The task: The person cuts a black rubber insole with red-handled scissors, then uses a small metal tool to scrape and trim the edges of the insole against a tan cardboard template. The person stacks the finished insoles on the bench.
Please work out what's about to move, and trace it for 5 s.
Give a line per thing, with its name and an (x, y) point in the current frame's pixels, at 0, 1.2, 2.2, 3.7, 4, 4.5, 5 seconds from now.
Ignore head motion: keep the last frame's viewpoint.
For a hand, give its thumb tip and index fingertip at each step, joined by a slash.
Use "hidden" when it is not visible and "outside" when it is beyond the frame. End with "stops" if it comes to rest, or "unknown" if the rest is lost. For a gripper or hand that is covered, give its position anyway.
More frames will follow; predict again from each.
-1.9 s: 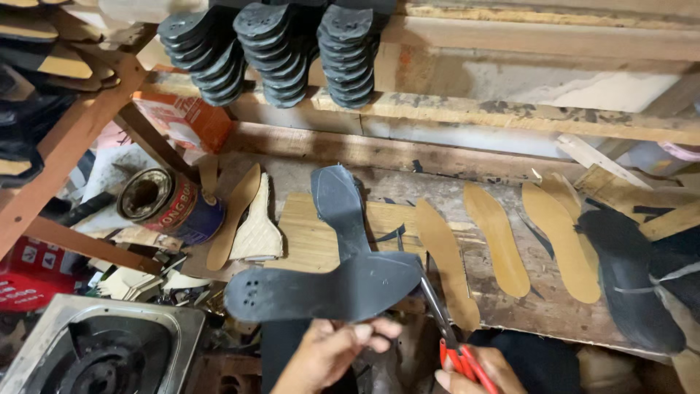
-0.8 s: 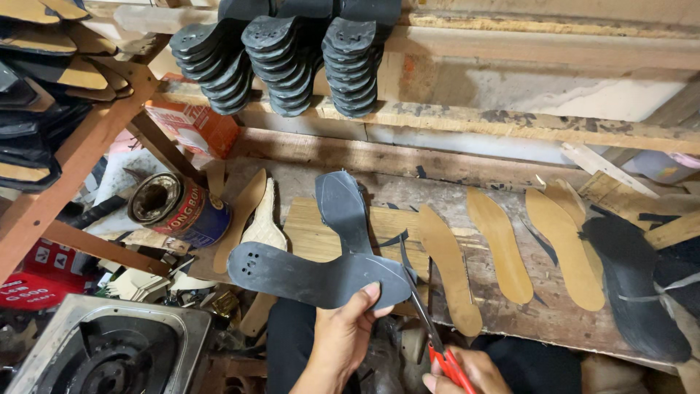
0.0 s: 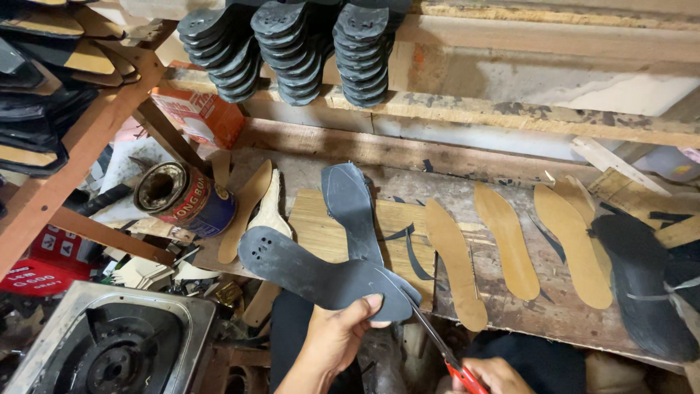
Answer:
red-handled scissors: (452, 361) (431, 354) (430, 357) (421, 347) (424, 350) (421, 344) (424, 352)
pointed black rubber insole: (326, 279) (327, 287) (336, 294) (346, 302) stops
left hand: (374, 299)/(373, 279) (370, 316)/(372, 297) (366, 319)/(361, 288) (374, 331)/(377, 306) (371, 327)/(374, 301) (373, 330)/(375, 299) (369, 337)/(373, 305)
right hand: (458, 385)/(461, 383) (433, 385)/(442, 378) (428, 387)/(442, 378) (419, 384)/(420, 363) (424, 385)/(434, 374) (421, 378)/(423, 362) (425, 386)/(439, 376)

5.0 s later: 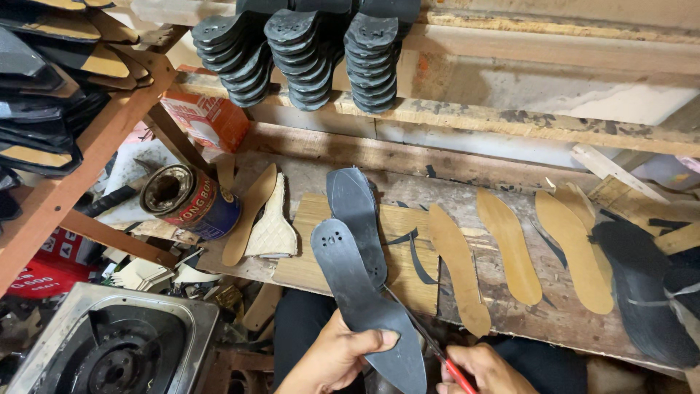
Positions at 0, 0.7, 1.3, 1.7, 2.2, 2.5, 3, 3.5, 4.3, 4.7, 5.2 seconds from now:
red-handled scissors: (441, 356) (521, 274) (558, 266) stops
pointed black rubber insole: (366, 306) (355, 307) (377, 296) (391, 283) (360, 232) (352, 218) (326, 209) (313, 207) stops
small stack of black insoles: (359, 221) (359, 221) (359, 221) (359, 221) (359, 221) (359, 221) (359, 221) (359, 221) (359, 221) (359, 221) (355, 206)
left hand: (391, 339)/(393, 307) (378, 335)/(382, 304) (408, 318)/(408, 298) (345, 275)/(344, 255) (339, 276)/(332, 251) (341, 274)/(332, 237) (328, 259)/(314, 225) (319, 255)/(303, 225) (331, 259)/(316, 231) (389, 258)/(347, 219) (375, 250)/(339, 209)
right hand: (442, 389)/(455, 379) (506, 293)/(527, 292) (490, 303)/(497, 289) (460, 288)/(452, 274) (450, 248)/(445, 238) (444, 249)/(443, 239) stops

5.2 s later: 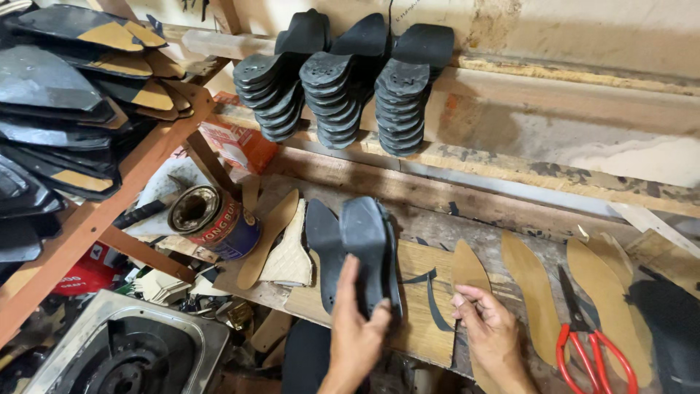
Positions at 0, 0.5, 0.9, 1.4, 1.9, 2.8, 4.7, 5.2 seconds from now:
pointed black rubber insole: (325, 252) (325, 252) (327, 240) (322, 229) hidden hidden hidden hidden
small stack of black insoles: (369, 257) (375, 250) (376, 261) (376, 261) (373, 258) (403, 241) hidden (370, 193)
left hand: (386, 304)/(353, 258) (394, 300)/(371, 258) (347, 272)/(332, 247) (346, 271)/(334, 238) (383, 274)/(349, 246) (392, 277)/(369, 239) unknown
right hand: (457, 302)/(457, 290) (461, 300)/(458, 288) (454, 289)/(453, 278) (429, 260)/(430, 252) (428, 262)/(428, 253) (435, 265)/(437, 256) outside outside

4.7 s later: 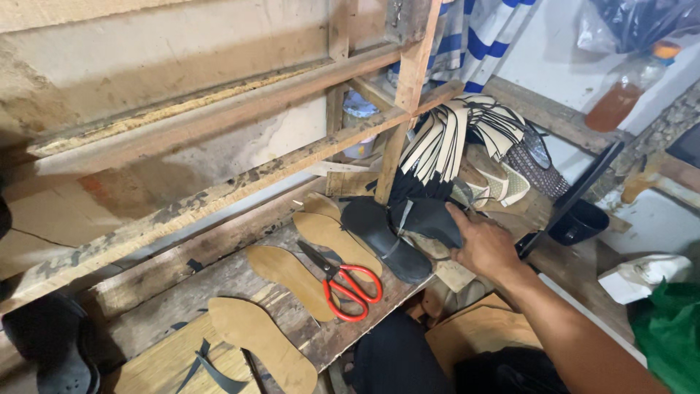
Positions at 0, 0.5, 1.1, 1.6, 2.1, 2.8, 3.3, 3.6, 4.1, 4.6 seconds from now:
small stack of black insoles: hidden (55, 352) (52, 354) (28, 360) stops
stack of square-toed black insoles: (435, 222) (439, 221) (394, 257) (234, 306) (213, 373) (196, 344) (192, 350) (182, 353) stops
square-toed black rubber insole: hidden hidden hidden hidden hidden hidden (171, 336) outside outside outside
tan cardboard insole template: (262, 343) (262, 343) (262, 343) (262, 343) (262, 343) (262, 343) (262, 343) (262, 343) (262, 343) (297, 282)
thin metal tool: (255, 373) (255, 373) (255, 373) hidden hidden hidden (281, 299) (277, 296) hidden hidden
right hand: (453, 254)/(451, 202) (455, 251)/(462, 197) (407, 289)/(390, 259) (246, 346)/(253, 280) (229, 361)/(246, 334) (317, 309)/(309, 300) (310, 309)/(305, 298) (308, 299)/(299, 288) (270, 374)/(276, 335) (327, 296)/(320, 282)

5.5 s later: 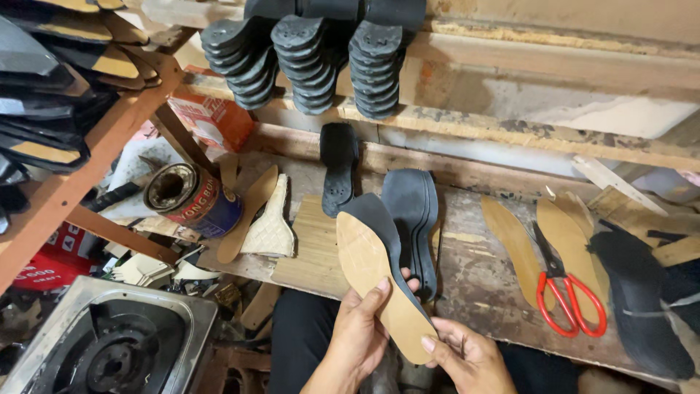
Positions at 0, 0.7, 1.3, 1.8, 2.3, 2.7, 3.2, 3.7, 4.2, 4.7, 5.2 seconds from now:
square-toed black rubber insole: (383, 235) (345, 249) (346, 250) (346, 251) (345, 250) (345, 250) (346, 252) stops
tan cardboard insole template: (383, 287) (380, 316) (383, 319) stops
left hand: (384, 283)/(393, 268) (366, 287)/(367, 278) (359, 286)/(368, 278) (359, 286)/(369, 282) (359, 288)/(369, 286) (360, 288)/(369, 285) (362, 289)/(372, 286) stops
right hand: (429, 344)/(422, 325) (427, 368)/(419, 352) (429, 373)/(423, 358) (428, 374)/(424, 361) (430, 372)/(426, 358) (429, 373)/(423, 359) (429, 378)/(423, 363) (428, 383)/(423, 366) (427, 387)/(423, 369) stops

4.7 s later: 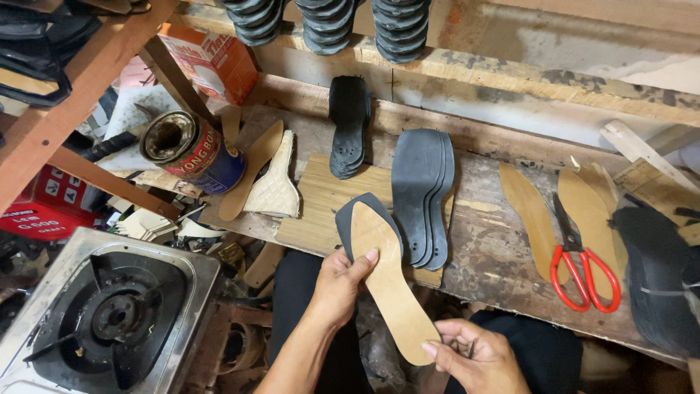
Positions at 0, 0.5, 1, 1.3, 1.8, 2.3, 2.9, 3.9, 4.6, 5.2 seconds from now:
square-toed black rubber insole: (359, 214) (360, 215) (382, 244) (399, 252) (398, 258) (399, 257) (399, 257) (398, 262) (382, 252) (393, 258)
tan cardboard insole template: (393, 283) (394, 285) (406, 309) (415, 318) (413, 323) (414, 322) (414, 322) (412, 326) (402, 317) (407, 325)
thin metal tool: hidden hidden (507, 303) (423, 289) (439, 282) (461, 272) (415, 291) (433, 265) (433, 280) (416, 299)
left hand: (375, 254)/(383, 250) (375, 253)/(382, 249) (396, 276)/(404, 273) (408, 291)/(418, 286) (410, 297)/(419, 292) (413, 299)/(422, 292) (410, 299)/(420, 293) (410, 303)/(418, 301) (397, 292)/(405, 286) (404, 300)/(411, 293)
right hand: (430, 349)/(428, 334) (430, 350)/(427, 335) (510, 285)/(482, 279) (443, 293)/(428, 288) (439, 279)/(448, 243) (444, 283)/(429, 271) (417, 292)/(415, 286) (432, 262)/(431, 255) (437, 292)/(439, 283) (409, 302)/(407, 292)

